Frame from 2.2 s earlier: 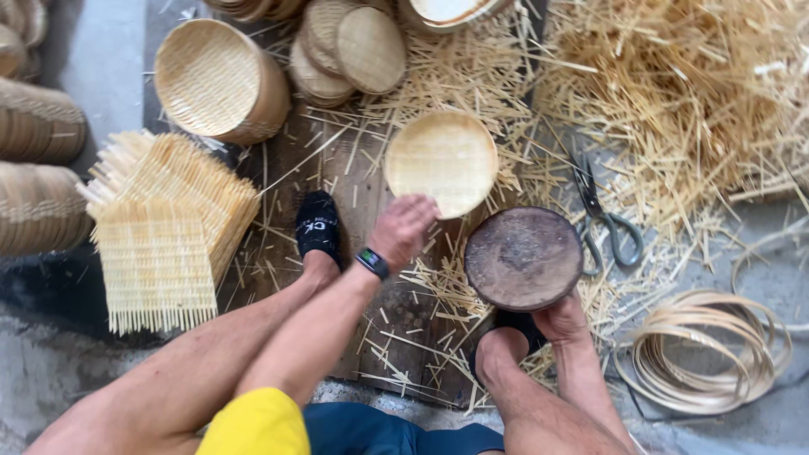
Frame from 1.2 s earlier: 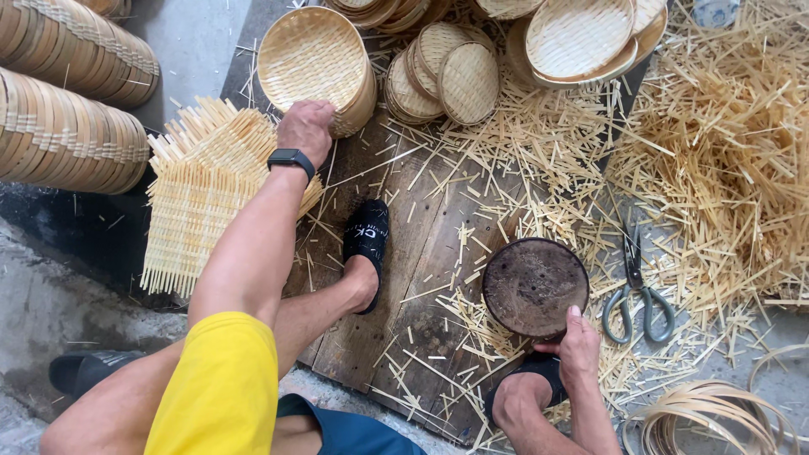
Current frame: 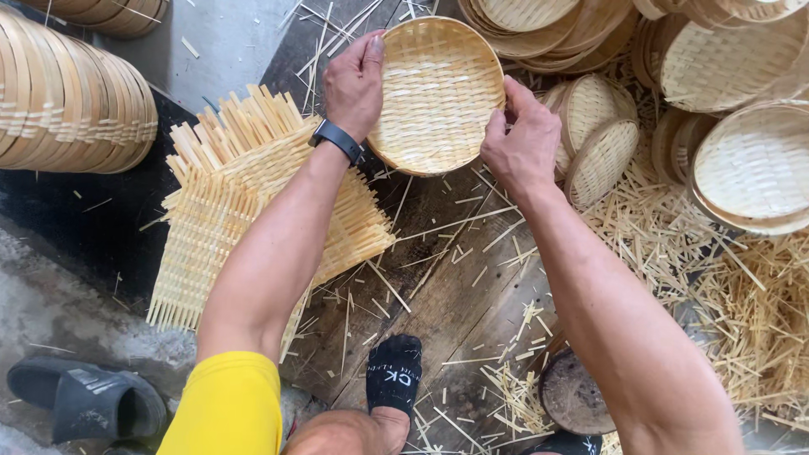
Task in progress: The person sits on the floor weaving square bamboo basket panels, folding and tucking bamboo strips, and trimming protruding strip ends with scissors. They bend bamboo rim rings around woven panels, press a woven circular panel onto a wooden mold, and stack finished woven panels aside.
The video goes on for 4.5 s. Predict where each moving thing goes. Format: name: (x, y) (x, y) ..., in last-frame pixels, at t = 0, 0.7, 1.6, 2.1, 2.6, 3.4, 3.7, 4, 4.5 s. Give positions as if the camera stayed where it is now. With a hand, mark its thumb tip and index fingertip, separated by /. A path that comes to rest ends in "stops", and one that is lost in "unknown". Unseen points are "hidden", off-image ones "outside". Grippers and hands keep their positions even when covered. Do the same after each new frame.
round woven bamboo tray: (434, 95) (411, 121) stops
woven bamboo panel: (217, 259) (217, 259) (658, 410) (557, 371) (546, 369) (555, 392) stops
left hand: (380, 38)/(386, 33) (339, 189)/(258, 128) (514, 393)/(590, 404) (494, 340)/(508, 311) (483, 313)/(473, 290) (441, 250)/(402, 213) (433, 246)/(396, 212) (448, 246)/(416, 210) outside
right hand: (498, 113)/(499, 82) (593, 236)/(602, 209) (619, 371)/(586, 354) (558, 365)/(566, 354) (551, 365)/(560, 361) outside outside outside outside

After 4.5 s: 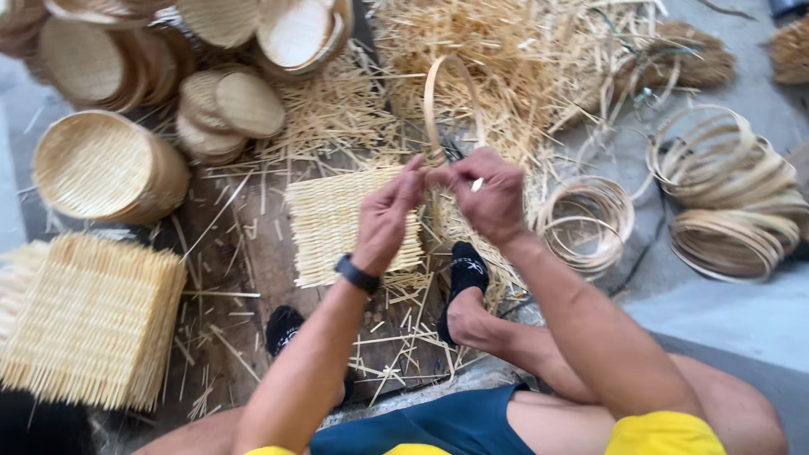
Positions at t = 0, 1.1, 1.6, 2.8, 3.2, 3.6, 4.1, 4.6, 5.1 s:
woven bamboo panel: (348, 225) (348, 225) (348, 225) (348, 225) (348, 225) (348, 225) (348, 225) (355, 213) (358, 206)
bamboo rim ring: (455, 116) (432, 254) (388, 214) (359, 225) (359, 224) (363, 226) stops
left hand: (411, 179)/(418, 159) (349, 162)/(367, 213) (331, 169)/(333, 181) (315, 227)/(308, 223) (318, 229)/(311, 228) (321, 232)/(314, 228) (323, 231)/(315, 228) (352, 187)/(348, 175) (352, 189)/(353, 182)
right hand: (439, 174)/(450, 173) (377, 208)/(378, 197) (437, 156)/(435, 182) (401, 213)/(402, 206) (400, 204)/(401, 199) (403, 208)/(405, 202) (403, 206)/(407, 200) (358, 280)/(344, 222) (356, 275)/(346, 231)

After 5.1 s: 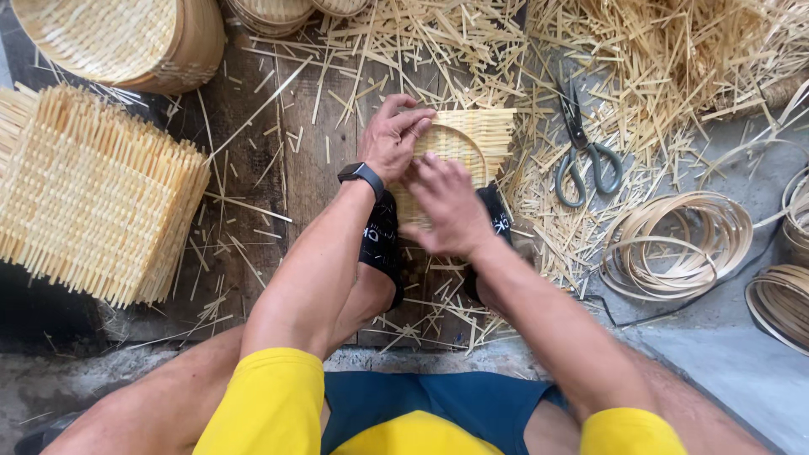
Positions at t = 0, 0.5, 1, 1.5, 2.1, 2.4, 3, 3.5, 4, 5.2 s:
round dark wooden mold: hidden hidden (463, 173) (430, 164) (444, 176) (443, 175) (442, 178) (439, 179) (436, 173) (445, 175)
woven bamboo panel: (442, 164) (433, 178) (475, 164) (452, 166) (463, 172) stops
bamboo rim ring: (437, 174) (430, 187) (460, 147) (432, 162) (444, 175) (443, 175) (442, 178) (439, 179) (436, 173) (442, 172)
gray-handled scissors: (582, 147) (582, 147) (582, 147) (576, 142) (570, 190) (516, 175) (510, 166) (509, 164) (517, 163) (512, 152)
left hand: (431, 124)/(434, 113) (423, 122)/(423, 122) (456, 158)/(444, 132) (435, 199)/(415, 156) (454, 206)/(477, 147) (471, 196)/(441, 136) (457, 212)/(461, 144) (448, 216)/(475, 149) (449, 208)/(456, 140) (459, 211)/(464, 144)
right hand: (405, 231)/(408, 176) (447, 122)/(440, 131) (718, 121)/(719, 120) (556, 180)/(582, 156) (547, 213)/(569, 210) (512, 192)/(543, 179) (526, 169)/(538, 162) (528, 164)/(540, 167) (535, 169)/(543, 166) (525, 167)/(542, 159)

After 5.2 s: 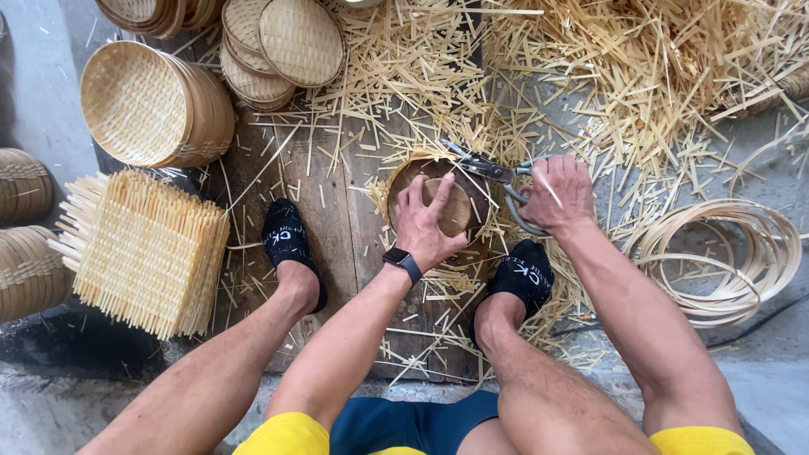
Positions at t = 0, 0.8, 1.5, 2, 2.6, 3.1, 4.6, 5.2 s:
round dark wooden mold: (437, 205) (433, 199) (433, 200) (438, 204) (441, 212) (453, 217) (453, 212) (519, 223)
woven bamboo panel: (435, 202) (435, 197) (433, 201) (437, 205) (439, 211) (448, 216) (436, 188) (416, 197)
bamboo rim ring: (435, 202) (435, 197) (433, 201) (437, 205) (439, 211) (448, 216) (436, 188) (416, 197)
gray-handled scissors: (506, 176) (514, 177) (520, 183) (539, 174) (571, 154) stops
left hand: (458, 239)/(451, 174) (459, 234)/(448, 170) (454, 236)/(454, 174) (441, 241)/(469, 196) (433, 158)/(427, 162) (432, 141)/(435, 157) (423, 215)/(416, 192) (373, 156)/(383, 178)
right hand: (527, 188)/(544, 179) (528, 194)/(551, 179) (542, 182)/(556, 185) (554, 182)/(573, 191) (498, 207)/(503, 195) (494, 205)/(502, 205) (479, 227)/(497, 190) (545, 230)/(518, 214)

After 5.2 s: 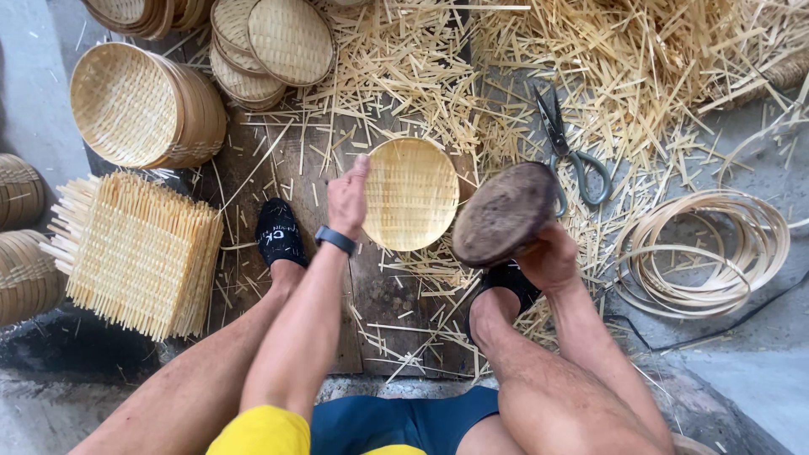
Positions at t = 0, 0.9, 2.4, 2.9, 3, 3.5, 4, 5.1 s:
round dark wooden mold: (506, 214) (480, 231) (401, 190) (401, 190) hidden hidden hidden hidden
woven bamboo panel: (408, 193) (265, 78) (125, 100) stops
bamboo rim ring: (408, 193) (260, 79) (114, 100) stops
woven bamboo panel: (139, 255) (139, 255) (138, 239) (279, 141) (407, 174) (436, 183) (416, 195) (435, 183)
left hand: (366, 154)/(376, 176) (281, 154)/(295, 147) (171, 248)/(152, 231) (317, 181)/(324, 186) (423, 229)/(437, 208) (385, 186)/(377, 177) (376, 204)/(359, 187) (373, 177)/(409, 239)
right hand: (536, 224)/(510, 209) (540, 237)/(516, 221) (521, 174)/(488, 188) (510, 178)/(482, 193) (533, 172)/(496, 181) (483, 191)/(486, 176) (627, 216)/(646, 214) (373, 248)/(381, 194)

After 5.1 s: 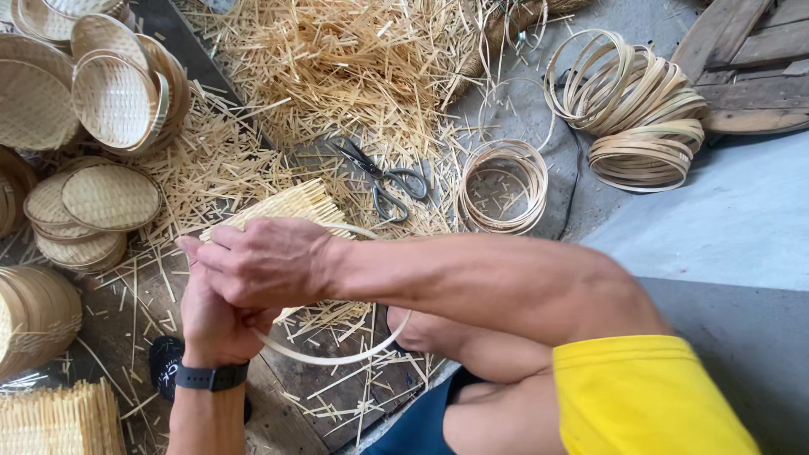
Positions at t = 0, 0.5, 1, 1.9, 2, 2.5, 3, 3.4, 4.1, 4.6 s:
woven bamboo panel: (284, 215) (284, 215) (284, 215) (284, 215) (284, 215) (284, 215) (284, 215) (286, 230) (301, 226) (297, 246)
bamboo rim ring: (326, 293) (241, 213) (283, 246) (295, 239) (294, 238) (298, 239) (300, 237) (296, 239) (303, 239) (303, 248)
left hand: (186, 233)/(241, 263) (141, 241)/(169, 237) (211, 215)/(216, 238) (253, 258)/(242, 256) (252, 258)/(241, 256) (253, 257)/(247, 257) (254, 256)/(249, 255) (267, 206)/(262, 197) (275, 209)/(275, 202) (274, 207)/(281, 215)
right hand: (213, 282)/(191, 237) (309, 150)/(296, 177) (303, 179)/(304, 203) (333, 212)/(330, 204) (332, 211)/(330, 203) (335, 210)/(335, 201) (336, 209)/(336, 200) (294, 301)/(265, 243) (296, 294)/(269, 260) (282, 200)/(286, 206)

